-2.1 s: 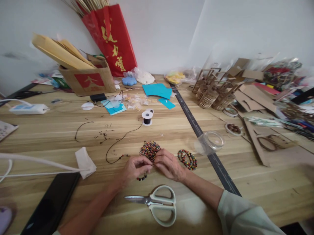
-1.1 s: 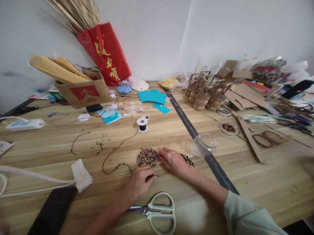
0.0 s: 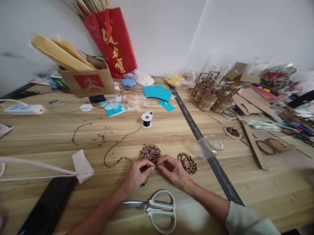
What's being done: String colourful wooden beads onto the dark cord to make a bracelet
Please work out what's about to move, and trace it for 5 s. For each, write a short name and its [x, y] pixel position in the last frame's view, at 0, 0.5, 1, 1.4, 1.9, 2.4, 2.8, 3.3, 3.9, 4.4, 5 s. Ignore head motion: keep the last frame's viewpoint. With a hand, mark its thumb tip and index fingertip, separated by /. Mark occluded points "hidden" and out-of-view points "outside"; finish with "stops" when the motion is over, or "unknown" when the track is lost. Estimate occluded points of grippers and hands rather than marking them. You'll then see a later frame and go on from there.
right hand: [159, 167]/[158, 167] [157, 169]/[157, 169] [157, 169]/[156, 170] [157, 169]/[156, 171] [156, 169]/[156, 170] [157, 171]/[157, 172] [156, 171]/[156, 172] [156, 171]/[157, 172] [158, 172]/[157, 174] [162, 174]/[158, 174] [166, 157]/[163, 158]

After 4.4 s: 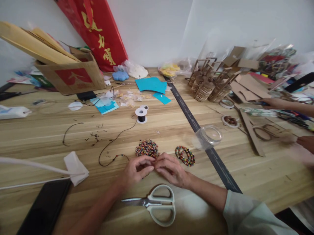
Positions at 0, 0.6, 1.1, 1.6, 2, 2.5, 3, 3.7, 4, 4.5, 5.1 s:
left hand: [153, 168]/[155, 165] [148, 166]/[149, 169] [149, 168]/[149, 171] [149, 167]/[149, 170] [148, 165]/[147, 168] [145, 160]/[145, 163] [148, 162]/[149, 166] [149, 163]/[150, 167] stops
right hand: [158, 170]/[154, 171] [163, 152]/[160, 153] [161, 154]/[159, 155] [162, 152]/[160, 153] [160, 150]/[158, 152] [159, 150]/[158, 152] [154, 165]/[155, 166] stops

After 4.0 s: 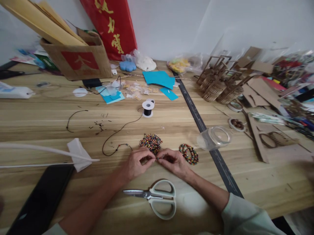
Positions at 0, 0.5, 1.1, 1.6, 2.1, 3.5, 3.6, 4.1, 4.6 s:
left hand: [154, 158]/[154, 162] [154, 158]/[154, 162] [154, 158]/[154, 163] [155, 159]/[155, 163] [155, 160]/[157, 161] [154, 161]/[155, 163] [153, 160]/[154, 162] [157, 166]/[156, 165] [155, 162]/[155, 165]
right hand: [158, 161]/[157, 160] [158, 161]/[157, 160] [158, 161]/[158, 162] [158, 162]/[157, 161] [158, 162]/[158, 162] [158, 163]/[158, 163] [159, 165]/[157, 166] [161, 166]/[157, 166] [161, 162]/[159, 163]

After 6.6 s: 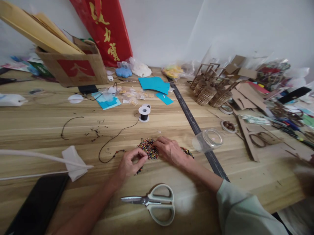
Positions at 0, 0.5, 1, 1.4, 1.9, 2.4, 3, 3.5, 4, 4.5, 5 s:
left hand: [146, 157]/[146, 159] [147, 157]/[146, 159] [146, 157]/[147, 160] [146, 158]/[146, 160] [148, 161]/[149, 164] [151, 162]/[153, 166] [152, 163]/[152, 167] [152, 164]/[152, 168] [152, 164]/[151, 168] [152, 165]/[155, 166] [152, 164]/[152, 167]
right hand: [159, 148]/[155, 148] [160, 148]/[156, 148] [158, 146]/[155, 147] [158, 146]/[155, 147] [158, 157]/[156, 157] [156, 165]/[155, 165] [155, 165]/[155, 166] stops

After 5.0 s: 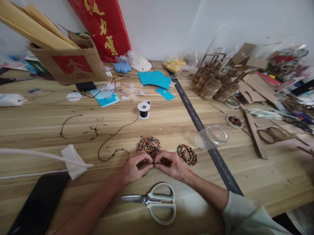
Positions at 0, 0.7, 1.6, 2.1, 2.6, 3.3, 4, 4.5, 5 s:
dark cord strung with beads: [122, 149] [124, 151] [131, 157] [130, 154] [130, 154] [127, 164] [124, 165] [117, 168] [124, 155]
left hand: [151, 163]/[151, 165] [140, 157]/[146, 162] [123, 148]/[126, 149] [112, 159]/[115, 154] [115, 154]/[113, 156] [110, 151]/[109, 153] [111, 147]/[108, 148] [103, 139]/[101, 142] [115, 143]/[119, 134]
right hand: [154, 166]/[155, 166] [160, 175]/[156, 174] [160, 165]/[160, 166] [159, 167]/[160, 170] [157, 168]/[160, 169] [157, 168]/[159, 169] [153, 175]/[152, 178] [149, 186]/[148, 186] [150, 175]/[150, 178]

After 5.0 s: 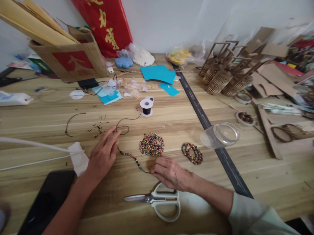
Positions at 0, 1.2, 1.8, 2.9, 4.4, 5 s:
left hand: [117, 141]/[121, 132] [149, 165]/[155, 164] [153, 163]/[152, 169] [153, 162]/[154, 166] stops
right hand: [153, 174]/[153, 177] [156, 165]/[154, 168] [162, 158]/[162, 161] [162, 156]/[159, 158] [159, 163]/[157, 162] [158, 164]/[156, 163]

